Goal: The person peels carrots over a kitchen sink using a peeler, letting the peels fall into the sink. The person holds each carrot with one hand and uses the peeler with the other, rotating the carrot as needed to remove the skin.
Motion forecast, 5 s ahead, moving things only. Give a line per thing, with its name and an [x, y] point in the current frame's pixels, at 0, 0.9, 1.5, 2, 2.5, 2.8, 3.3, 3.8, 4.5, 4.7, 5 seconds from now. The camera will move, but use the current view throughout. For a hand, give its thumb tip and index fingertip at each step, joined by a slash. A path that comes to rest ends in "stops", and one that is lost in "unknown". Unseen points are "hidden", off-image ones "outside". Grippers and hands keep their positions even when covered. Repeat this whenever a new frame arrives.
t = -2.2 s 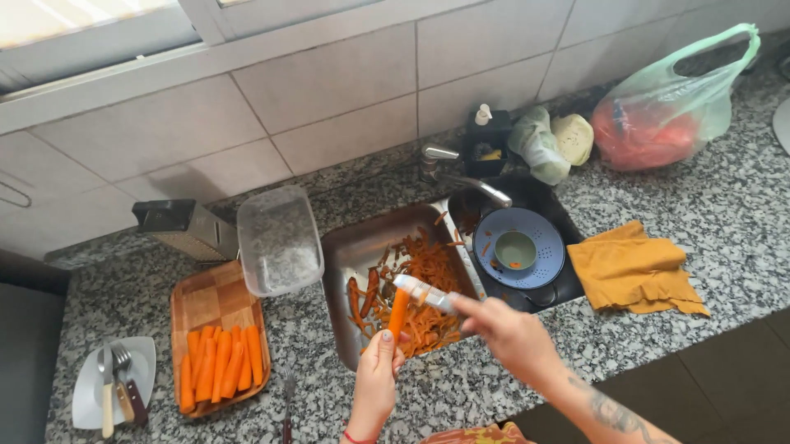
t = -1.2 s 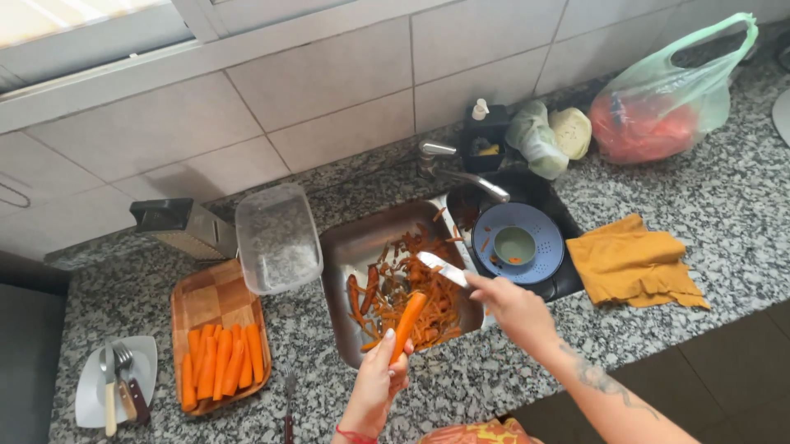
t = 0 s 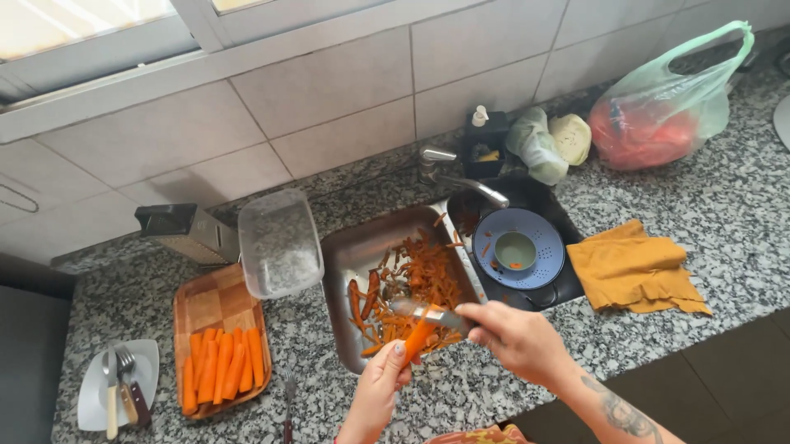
metal peeler with dark handle: [447, 319] [460, 293] [470, 316] [494, 329] [547, 353] [481, 296] [413, 272] [442, 340] [444, 295] [451, 292] [447, 323]
slender orange carrot: [417, 338] [374, 338] [221, 343] [222, 317] stops
short thick orange carrot: hidden hidden hidden hidden [417, 277] [409, 275] [400, 301] [403, 297] [393, 313] [390, 317] [418, 331]
left hand: [401, 341]/[430, 336] [384, 338]/[377, 327] [266, 326]/[266, 331] [403, 296]/[406, 296] [422, 287]/[410, 289] [400, 286]/[398, 283] [387, 313]/[388, 299] [398, 309]/[387, 297] [369, 329]/[367, 310] [410, 328]/[392, 307] [418, 338]/[427, 319]
right hand: [473, 333]/[461, 308] [477, 308]/[465, 306] [463, 332]/[464, 333] [494, 345]/[488, 344] [558, 383]/[558, 367] [483, 308]/[480, 313] [418, 295]/[421, 300] [429, 280]/[431, 313] [441, 305]/[458, 323] [448, 307]/[462, 322] [427, 347]/[456, 333]

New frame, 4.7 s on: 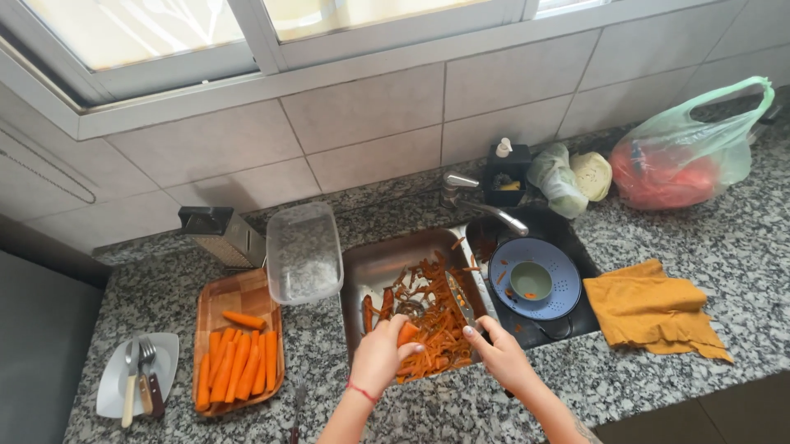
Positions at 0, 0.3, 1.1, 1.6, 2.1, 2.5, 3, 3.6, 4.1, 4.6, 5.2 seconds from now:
metal peeler with dark handle: [468, 313] [463, 342] [453, 339] [454, 320] [466, 319] [476, 318] [446, 351] [446, 340] [467, 285] [443, 318] [437, 338]
short thick orange carrot: [406, 333] [434, 346] [440, 357] [453, 340] [429, 332] [420, 337] [432, 335] [419, 330] [426, 334] [417, 335] [417, 336]
left hand: [425, 345]/[408, 324] [436, 351]/[444, 335] [441, 372]/[442, 342] [442, 350]/[447, 329] [431, 346]/[422, 322] [419, 348]/[425, 330] [430, 351]/[438, 354] [409, 342]/[422, 328] [416, 339]/[430, 344] [420, 347]/[425, 347] [421, 353]/[421, 364]
right hand: [463, 327]/[476, 343] [442, 363]/[471, 352] [440, 377]/[470, 359] [450, 347]/[472, 350] [442, 329]/[435, 352] [477, 342]/[480, 322] [463, 373]/[456, 340] [462, 361]/[455, 330] [463, 317]/[459, 294] [458, 338]/[449, 309] [465, 356]/[448, 330]

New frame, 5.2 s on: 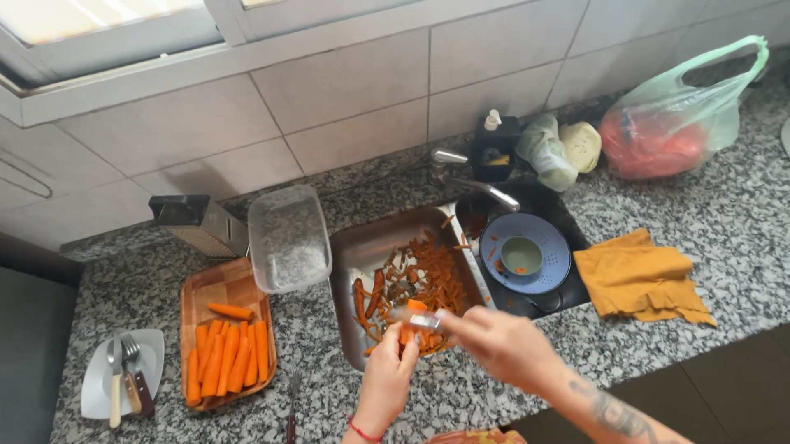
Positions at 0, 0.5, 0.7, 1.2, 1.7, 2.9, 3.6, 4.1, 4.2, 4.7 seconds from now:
metal peeler with dark handle: [433, 323] [432, 333] [481, 271] [457, 308] [433, 329] [431, 322] [447, 291] [437, 335] [441, 330] [431, 329]
short thick orange carrot: [412, 322] [418, 324] [419, 331] [435, 330] [415, 319] [418, 319] [429, 324] [420, 321] [423, 322] [417, 319]
left hand: [417, 339]/[417, 350] [420, 338]/[422, 352] [423, 341]/[428, 355] [440, 344]/[434, 360] [416, 340]/[408, 347] [409, 331]/[426, 350] [431, 336]/[432, 351] [420, 341]/[414, 357] [421, 337]/[421, 341] [419, 341]/[409, 350]
right hand: [462, 340]/[444, 315] [460, 350]/[440, 327] [497, 286]/[485, 267] [440, 319]/[434, 313] [458, 346]/[437, 321] [456, 334]/[438, 311] [458, 311]/[448, 282] [462, 350]/[443, 323] [464, 341]/[444, 315] [452, 346]/[434, 316]

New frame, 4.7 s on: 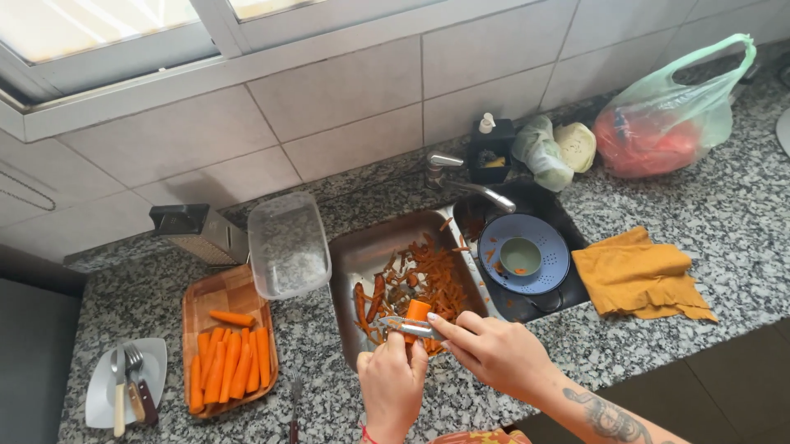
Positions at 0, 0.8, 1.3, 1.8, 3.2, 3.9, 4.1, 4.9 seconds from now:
metal peeler with dark handle: [428, 331] [457, 293] [460, 306] [438, 317] [457, 314] [449, 264] [435, 308] [439, 305]
short thick orange carrot: [415, 321] [416, 325] [439, 331] [419, 326] [425, 316] [414, 332] [411, 330] [421, 334]
left hand: [417, 343]/[408, 352] [408, 334]/[424, 353] [427, 340]/[443, 363] [422, 340]/[422, 360] [417, 324]/[425, 315] [391, 320]/[431, 327] [421, 340]/[428, 328] [430, 347]/[416, 358]
right hand: [450, 347]/[431, 317] [472, 309]/[462, 281] [453, 315]/[435, 300] [458, 336]/[442, 300] [434, 310]/[431, 312] [452, 280]/[449, 280] [445, 329]/[439, 302] [467, 321]/[440, 303]

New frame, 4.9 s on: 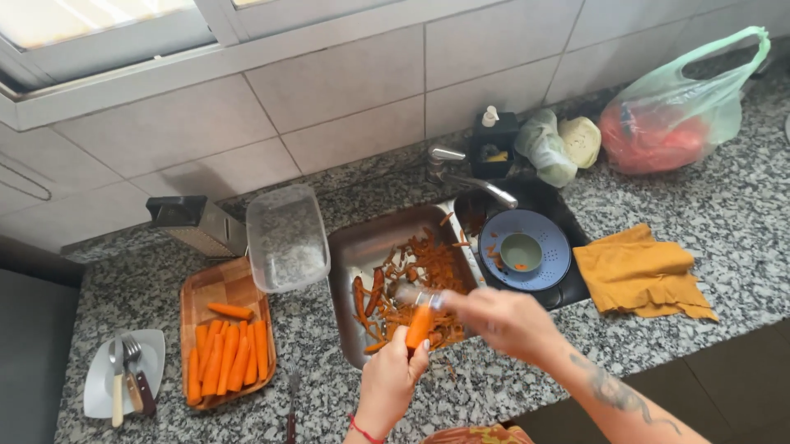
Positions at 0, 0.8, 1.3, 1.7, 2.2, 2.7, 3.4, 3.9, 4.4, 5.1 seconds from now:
metal peeler with dark handle: [437, 300] [452, 307] [433, 312] [450, 289] [446, 290] [442, 303] [443, 303] [436, 314] [447, 296] [425, 317]
left hand: [428, 341]/[414, 351] [427, 336]/[434, 349] [419, 337]/[412, 354] [419, 335]/[415, 346] [403, 324]/[423, 346] [434, 341]/[433, 352] [415, 329]/[414, 339] [409, 329]/[421, 340] [426, 333]/[437, 342] [407, 329]/[414, 345]
right hand: [465, 316]/[439, 297] [433, 314]/[427, 315] [458, 328]/[436, 307] [465, 301]/[454, 291] [463, 308]/[453, 284] [427, 312]/[423, 316] [456, 319]/[448, 294] [448, 327]/[442, 311] [433, 305]/[425, 309] [452, 336]/[428, 309]

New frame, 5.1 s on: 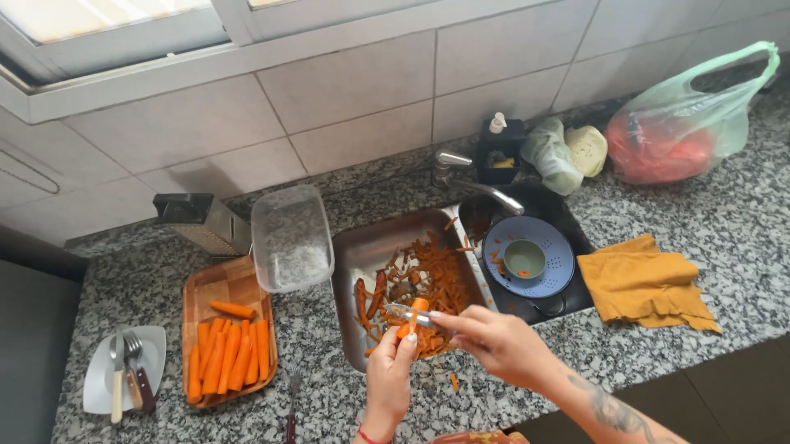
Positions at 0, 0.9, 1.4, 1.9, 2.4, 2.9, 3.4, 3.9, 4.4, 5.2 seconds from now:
metal peeler with dark handle: [430, 321] [455, 277] [443, 302] [467, 271] [466, 276] [455, 328] [412, 339] [417, 314] [447, 291] [485, 335]
short thick orange carrot: [415, 321] [411, 320] [430, 326] [417, 322] [413, 329] [367, 376] [407, 372] [408, 334] [399, 325] [234, 338]
left hand: [411, 333]/[417, 349] [401, 332]/[422, 348] [434, 344]/[435, 351] [419, 334]/[420, 353] [399, 333]/[421, 355] [342, 379]/[358, 409] [389, 371]/[403, 389] [410, 338]/[417, 335] [401, 328]/[401, 309] [382, 319]/[376, 313]
right hand: [456, 341]/[433, 313] [475, 296]/[459, 278] [431, 316]/[425, 314] [484, 290]/[471, 262] [472, 292]/[466, 266] [445, 344]/[447, 353] [406, 374]/[429, 358] [422, 323]/[436, 342] [434, 311]/[443, 311] [496, 354]/[490, 335]

